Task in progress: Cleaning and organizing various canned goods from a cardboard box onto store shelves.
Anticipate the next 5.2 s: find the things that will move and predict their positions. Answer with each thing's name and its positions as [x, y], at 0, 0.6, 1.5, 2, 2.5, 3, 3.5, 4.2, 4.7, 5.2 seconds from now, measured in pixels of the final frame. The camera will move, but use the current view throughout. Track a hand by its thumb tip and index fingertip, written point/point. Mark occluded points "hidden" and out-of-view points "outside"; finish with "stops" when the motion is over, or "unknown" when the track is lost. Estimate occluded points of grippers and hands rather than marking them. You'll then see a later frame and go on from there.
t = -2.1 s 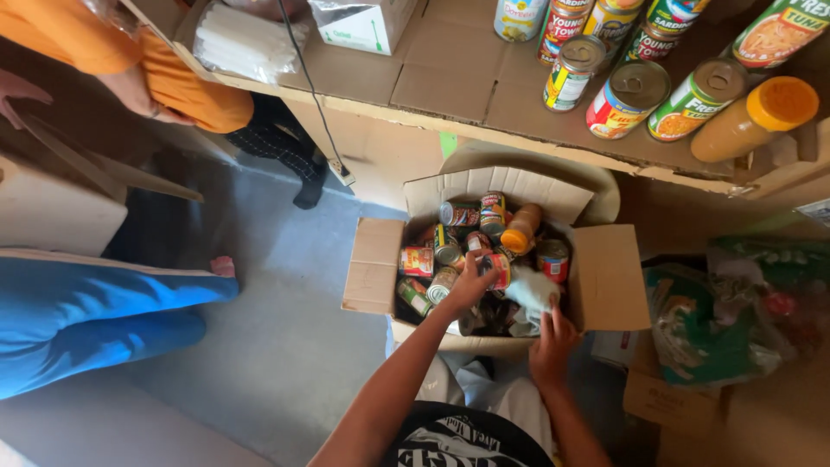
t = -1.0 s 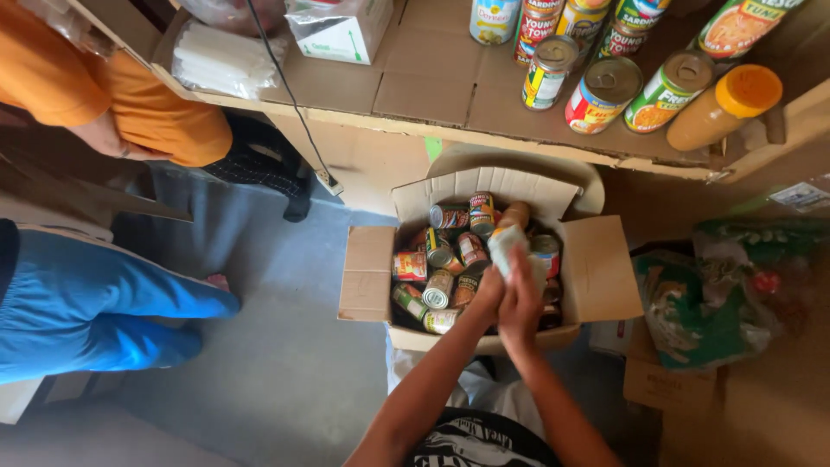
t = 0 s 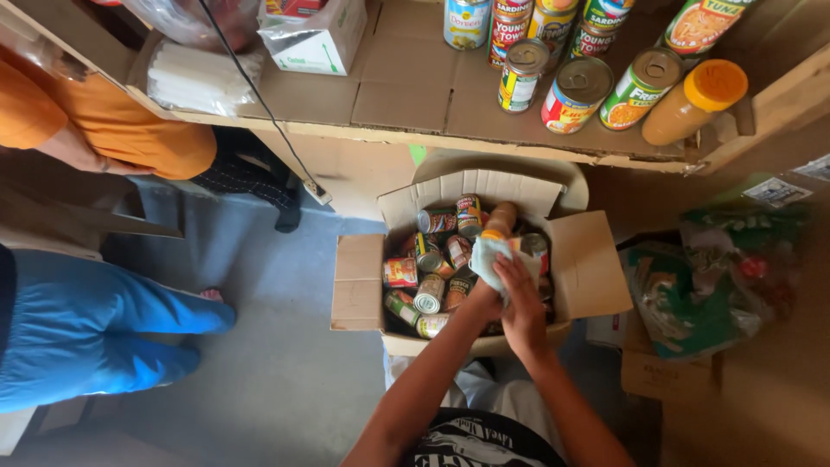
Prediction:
pale green wiping cloth: [492, 258] [539, 264] [531, 289] [532, 251] [547, 282] [519, 294] [524, 322] [502, 280] [523, 328] [497, 309]
short red-labelled can: hidden [502, 248] [520, 267] [512, 262] [526, 260] [521, 279] [515, 297] [513, 304] [511, 308] [489, 294]
left hand: [495, 245]/[515, 241] [513, 242]/[503, 226] [533, 276]/[514, 234] [496, 234]/[519, 235] [515, 247]/[516, 239] [509, 244]/[511, 260] [502, 261]/[532, 273] [484, 263]/[498, 270] [504, 293]/[505, 286] [475, 278]/[481, 274]
right hand: [514, 297]/[497, 264] [543, 273]/[552, 263] [539, 266]/[532, 260] [532, 275]/[539, 256] [566, 263]/[562, 255] [540, 261]/[527, 254] [538, 304]/[536, 290] [503, 312]/[501, 290] [534, 307]/[521, 288] [509, 296]/[505, 269]

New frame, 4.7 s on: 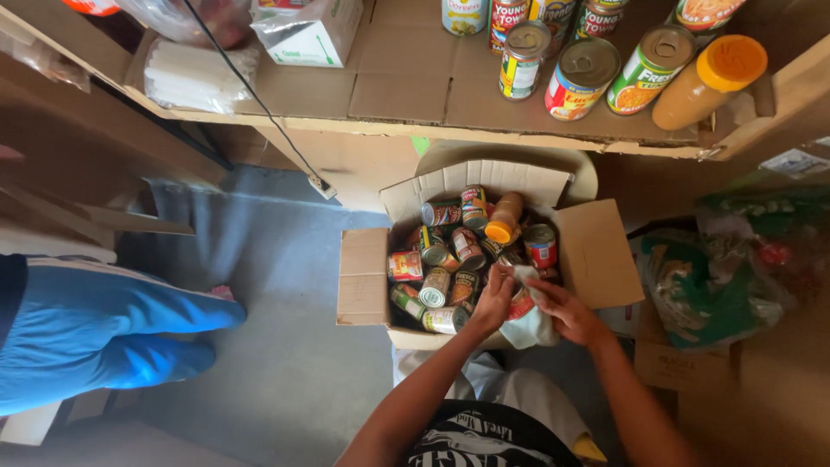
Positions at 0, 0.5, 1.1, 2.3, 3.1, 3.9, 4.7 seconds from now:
pale green wiping cloth: [529, 322] [504, 303] [509, 312] [520, 297] [515, 283] [519, 250] [517, 255]
short red-labelled can: [517, 301] [494, 287] [496, 297] [514, 255] [513, 249] hidden [477, 233]
left hand: [510, 286]/[511, 279] [480, 271]/[486, 267] [496, 282]/[496, 274] [498, 236]/[515, 229] [520, 247]/[509, 223] [489, 249]/[507, 244] [452, 212]/[476, 213]
right hand: [541, 300]/[527, 280] [515, 289]/[511, 262] [512, 306]/[511, 276] [534, 268]/[530, 245] [532, 258]/[516, 245] [505, 261]/[504, 242] [528, 273]/[514, 245]

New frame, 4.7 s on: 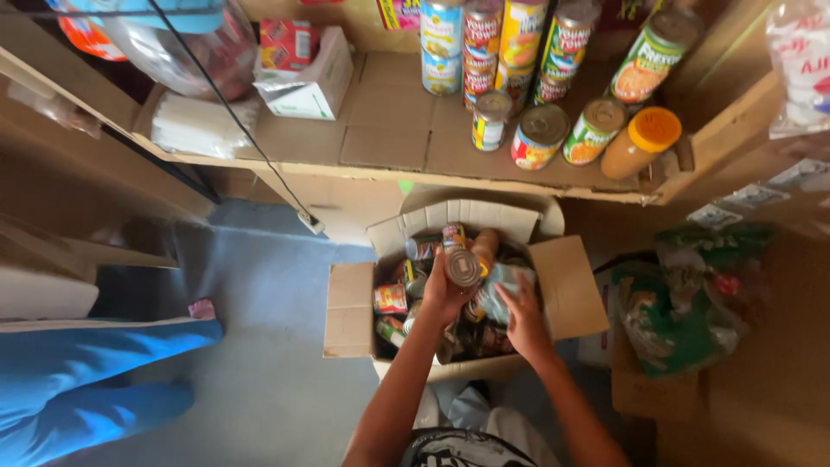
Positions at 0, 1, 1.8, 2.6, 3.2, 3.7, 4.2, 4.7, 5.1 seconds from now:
pale green wiping cloth: [502, 289] [503, 308] [527, 282] [529, 306] [530, 292] [509, 279] [504, 292] [544, 295] [523, 272]
short red-labelled can: [463, 269] [456, 129] stops
green Young's Town sardine can: hidden hidden [497, 297] [501, 306] [509, 296] [497, 299] [496, 274] [494, 286] [509, 295]
left hand: [439, 249]/[462, 249] [448, 127]/[427, 110] [496, 328]/[492, 303] [514, 327]/[498, 291] [491, 280]/[500, 277] [486, 267]/[499, 265] [475, 257]/[491, 257] [472, 259]/[508, 267] [496, 268]/[514, 272]
right hand: [513, 306]/[499, 280] [465, 192]/[450, 162] [525, 318]/[521, 303] [522, 308]/[522, 294] [509, 298]/[519, 282] [506, 296]/[507, 279] [506, 311]/[496, 294] [561, 280]/[565, 249] [525, 275]/[520, 268]

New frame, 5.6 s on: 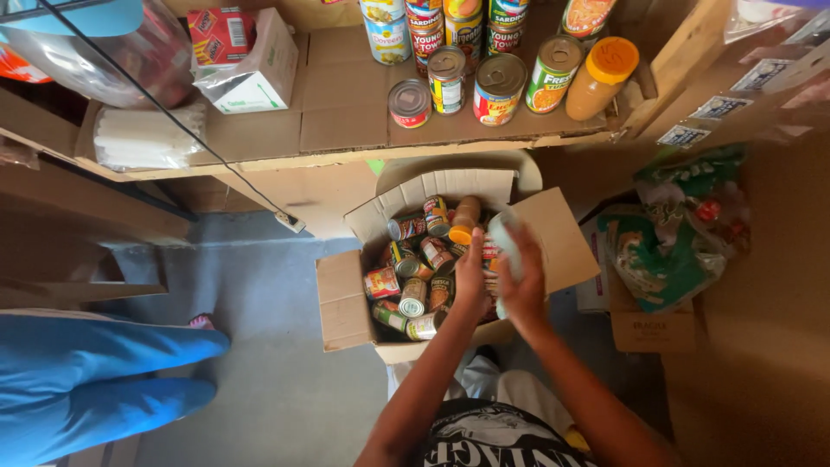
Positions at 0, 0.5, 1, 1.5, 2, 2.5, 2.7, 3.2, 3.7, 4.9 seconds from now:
pale green wiping cloth: [503, 249] [500, 294] [499, 271] [517, 258] [475, 266] [479, 266] [491, 285] [512, 280] [489, 268] [491, 281]
green Young's Town sardine can: [490, 263] [490, 252] [474, 244] [462, 252] [479, 246] [475, 245] [475, 252] [476, 260] [471, 253] [454, 226]
left hand: [473, 232]/[494, 241] [470, 229]/[484, 222] [487, 235]/[465, 227] [441, 233]/[467, 229] [457, 238]/[478, 238] [457, 235]/[477, 241] [450, 234]/[468, 224] [459, 237]/[476, 235] [453, 232]/[470, 228] [473, 244]/[449, 197]
right hand: [494, 257]/[500, 234] [490, 259]/[487, 246] [489, 259]/[491, 238] [506, 264]/[503, 250] [483, 281]/[475, 265] [473, 284]/[479, 249] [491, 287]/[483, 275] [509, 256]/[513, 246] [505, 280]/[490, 245] [489, 265]/[486, 247]

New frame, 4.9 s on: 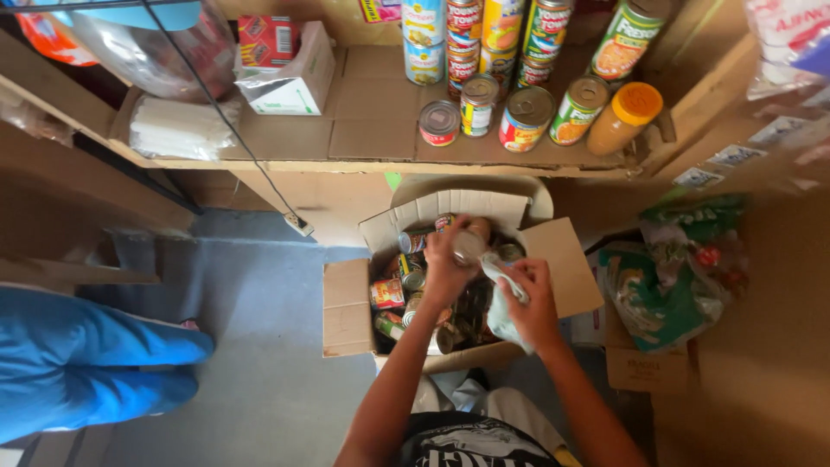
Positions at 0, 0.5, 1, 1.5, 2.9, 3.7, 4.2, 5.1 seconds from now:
pale green wiping cloth: [506, 302] [489, 310] [489, 310] [489, 310] [489, 310] [503, 304] [496, 294] [438, 256]
green Young's Town sardine can: [467, 248] [448, 250] [490, 205] [548, 102] [424, 17] stops
red Young's Town sardine can: [443, 268] [443, 268] [443, 268] [443, 268] [443, 268] [443, 268] [438, 251] hidden
left hand: [482, 267]/[464, 220] [437, 237]/[457, 228] [465, 167]/[477, 149] [504, 117]/[481, 55] [492, 201]/[474, 169] [484, 320]/[483, 295] [441, 276]/[464, 256] [433, 245]/[461, 271]
right hand: [497, 290]/[496, 271] [479, 256]/[471, 239] [487, 232]/[498, 181] [535, 132]/[569, 79] [529, 180]/[532, 155] [516, 307]/[520, 303] [518, 302]/[518, 291] [443, 275]/[448, 258]

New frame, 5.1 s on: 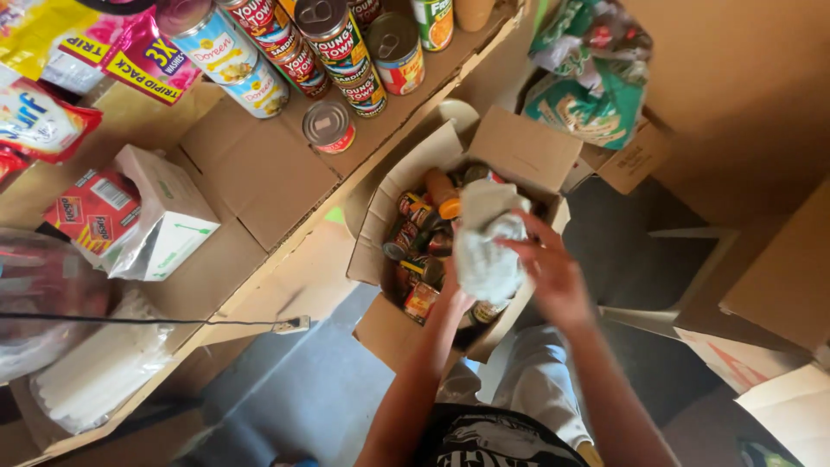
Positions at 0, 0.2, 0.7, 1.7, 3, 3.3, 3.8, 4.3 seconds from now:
pale green wiping cloth: [490, 244] [473, 246] [457, 262] [518, 224] [510, 253] [504, 268] [498, 270] [510, 257]
red Young's Town sardine can: hidden hidden hidden [495, 271] [479, 284] [490, 287] [455, 272] [426, 279]
left hand: [455, 230]/[492, 229] [465, 243]/[496, 232] [456, 260]/[476, 244] [499, 257]/[477, 242] [454, 234]/[474, 251] [495, 252]/[463, 231] [484, 265]/[448, 233] [456, 273]/[426, 241]
right hand: [517, 259]/[506, 240] [472, 230]/[484, 200] [454, 261]/[475, 227] [536, 209]/[533, 209] [497, 229]/[505, 224] [539, 229]/[501, 228] [512, 241]/[505, 238] [535, 229]/[519, 220]

